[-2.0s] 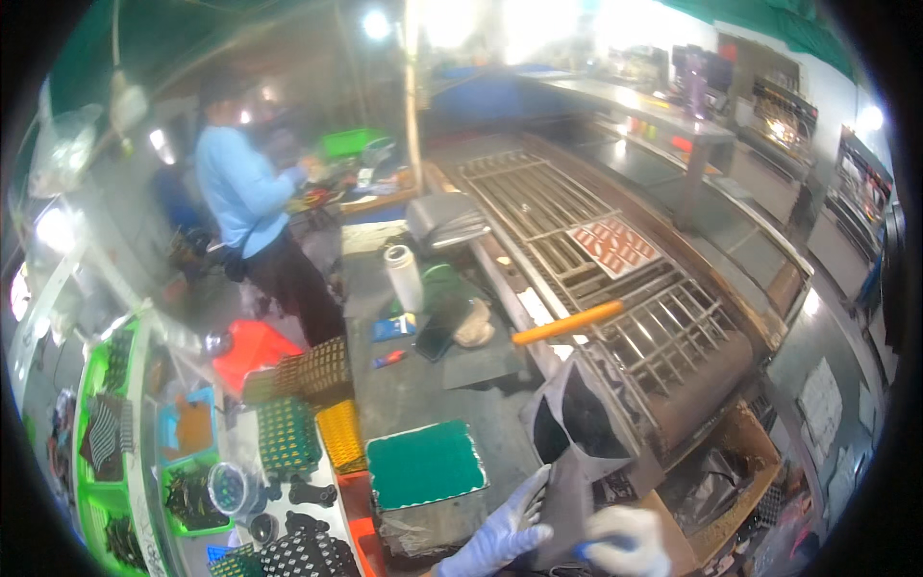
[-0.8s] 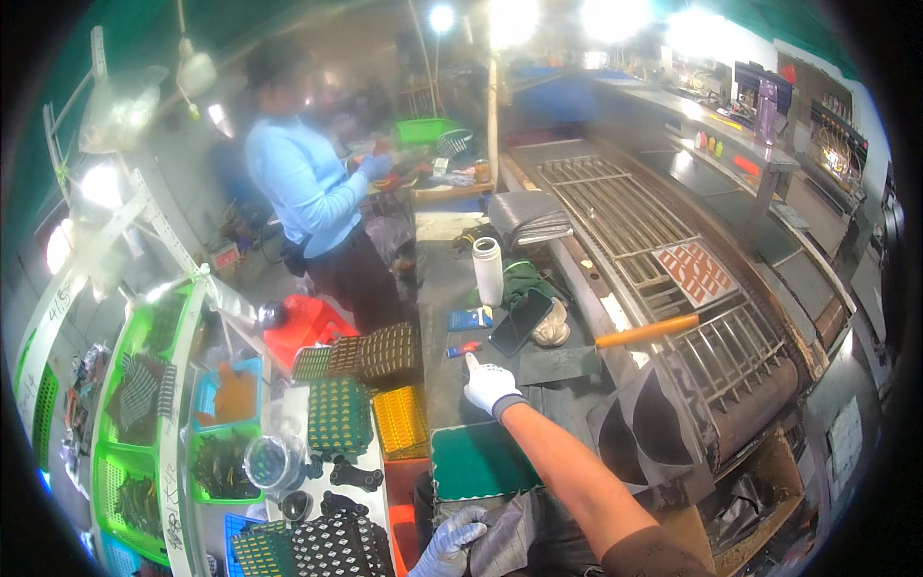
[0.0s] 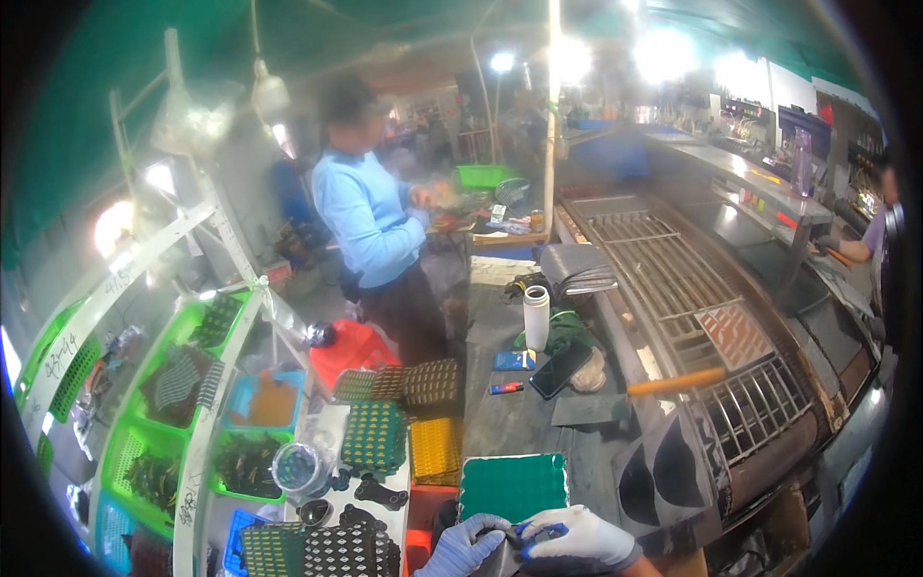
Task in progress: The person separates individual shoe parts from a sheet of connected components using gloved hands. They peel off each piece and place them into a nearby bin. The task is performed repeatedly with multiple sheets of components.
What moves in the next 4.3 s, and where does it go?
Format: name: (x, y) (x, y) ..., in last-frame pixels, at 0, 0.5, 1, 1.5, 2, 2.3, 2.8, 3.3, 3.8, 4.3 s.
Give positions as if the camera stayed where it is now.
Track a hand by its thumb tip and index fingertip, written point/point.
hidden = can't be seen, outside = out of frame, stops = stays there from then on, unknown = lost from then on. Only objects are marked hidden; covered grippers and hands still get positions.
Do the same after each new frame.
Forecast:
gray cloth sheet: (505, 557) (516, 554) (525, 550) (508, 545) (511, 504) (510, 498) (511, 496) (510, 495) (510, 493) (529, 494)
left hand: (498, 530)/(503, 523) (498, 534)/(501, 523) (487, 526)/(487, 518) (467, 521)/(471, 520) (468, 482)/(463, 479) (467, 475)/(461, 476) (466, 475)/(461, 476) (466, 470)/(459, 474) (492, 479)/(488, 465) (525, 493)/(518, 465)
right hand: (532, 548)/(524, 533) (532, 540)/(535, 522) (558, 526)/(560, 513) (574, 526)/(575, 519) (560, 477)/(569, 471) (555, 467)/(567, 464) (555, 465)/(568, 462) (554, 462)/(568, 461) (553, 460)/(566, 457) (550, 468)/(560, 443)

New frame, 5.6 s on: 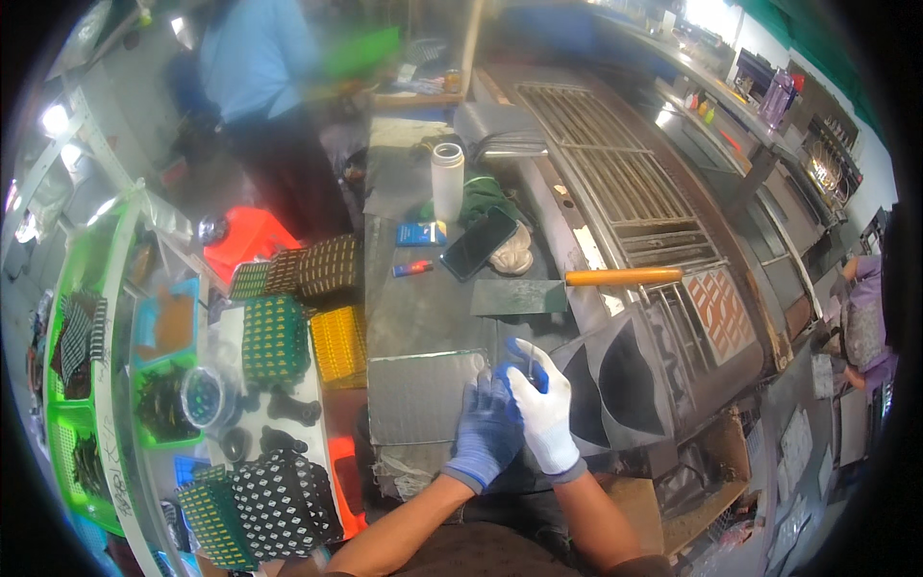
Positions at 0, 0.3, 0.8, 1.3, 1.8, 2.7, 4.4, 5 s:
gray cloth sheet: (430, 400) (430, 396) (420, 390) (414, 406) (489, 406) (766, 268) hidden hidden
green-filled mold plate: hidden hidden hidden (418, 359) (504, 350) hidden hidden hidden
white metal mold plate: (720, 313) (720, 313) (720, 313) (720, 313) (720, 313) (720, 313) (456, 445) (450, 440)
brown rubber shoe parts: (720, 313) (720, 313) (720, 313) (720, 313) (720, 313) (720, 313) (468, 455) (471, 455)
thin metal pick: (529, 366) (553, 351) (563, 373) (573, 396) (582, 419) hidden hidden hidden
left hand: (508, 413)/(496, 378) (514, 404)/(500, 372) (458, 423)/(442, 388) (359, 424)/(368, 430) (424, 438)/(421, 402) (663, 479)/(669, 468) (444, 415)/(436, 388) (468, 404)/(470, 390)
right hand: (521, 371)/(524, 343) (531, 361)/(533, 336) (477, 396)/(491, 367) (458, 412)/(483, 389) (563, 430)/(565, 408) (778, 293)/(778, 292) (506, 404)/(507, 398) (499, 409)/(497, 400)

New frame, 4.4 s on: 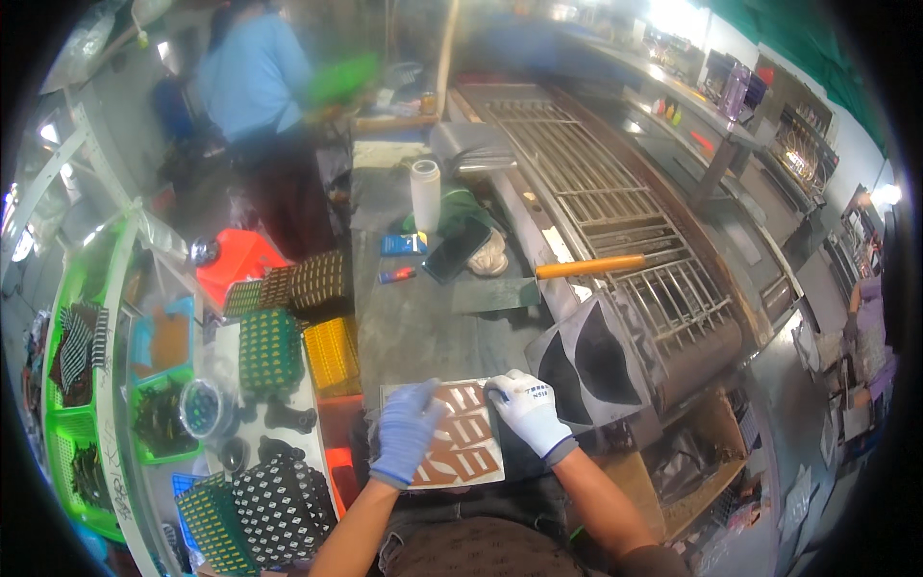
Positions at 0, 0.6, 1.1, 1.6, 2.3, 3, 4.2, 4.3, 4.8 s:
brown rubber shoe parts: (456, 436) (458, 439) (423, 440) (424, 448) (423, 463) (457, 450) (461, 446) (459, 448) (459, 471)
left hand: (433, 409)/(424, 384) (456, 398)/(456, 385) (406, 418)/(406, 415) (389, 409)/(388, 397) (402, 450)/(398, 437) (455, 444)/(456, 425) (452, 444)/(453, 417) (451, 437)/(454, 413) (447, 475)/(452, 452)
right hand: (492, 394)/(491, 389) (485, 399)/(483, 392) (453, 407)/(451, 402) (449, 407)/(446, 403) (454, 438)/(450, 429) (480, 446)/(471, 439) (488, 429)/(487, 425) (476, 429)/(474, 426) (495, 457)/(494, 452)

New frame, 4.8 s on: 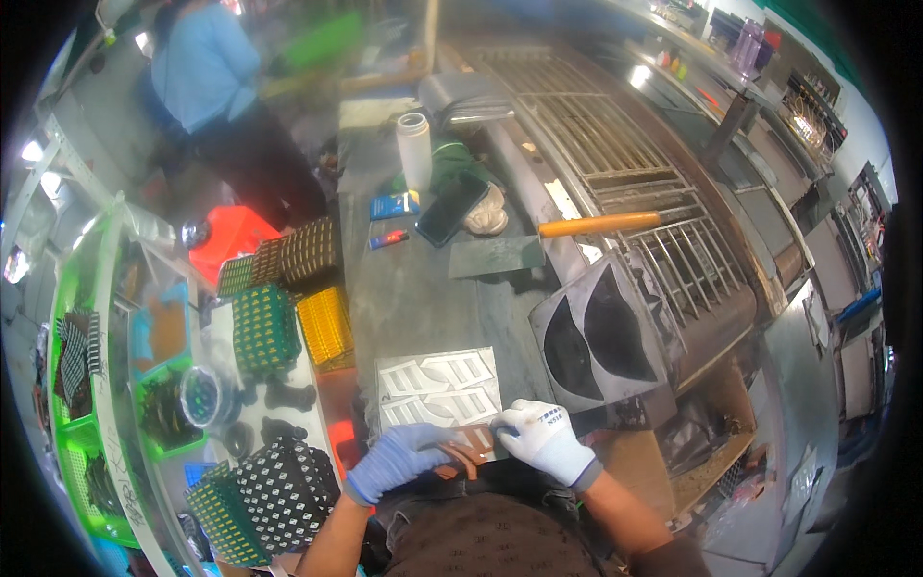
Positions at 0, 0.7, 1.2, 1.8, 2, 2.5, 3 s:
brown rubber shoe parts: (463, 449) (455, 450) (403, 449) (410, 463) (398, 470) (321, 436) (322, 437)
thin metal pick: hidden hidden (476, 424) (494, 397) (499, 389) (511, 369) (528, 372)
left hand: (450, 455)/(455, 429) (445, 457)/(445, 433) (384, 453)/(383, 430) (410, 464)/(405, 440) (388, 470)/(394, 456) (315, 446)/(311, 423) (318, 443)/(307, 413)
right hand: (501, 432)/(500, 426) (488, 438)/(485, 433) (496, 434)/(492, 423) (437, 457)/(431, 452) (459, 449)/(449, 439) (507, 348)/(505, 340) (524, 351)/(518, 343)

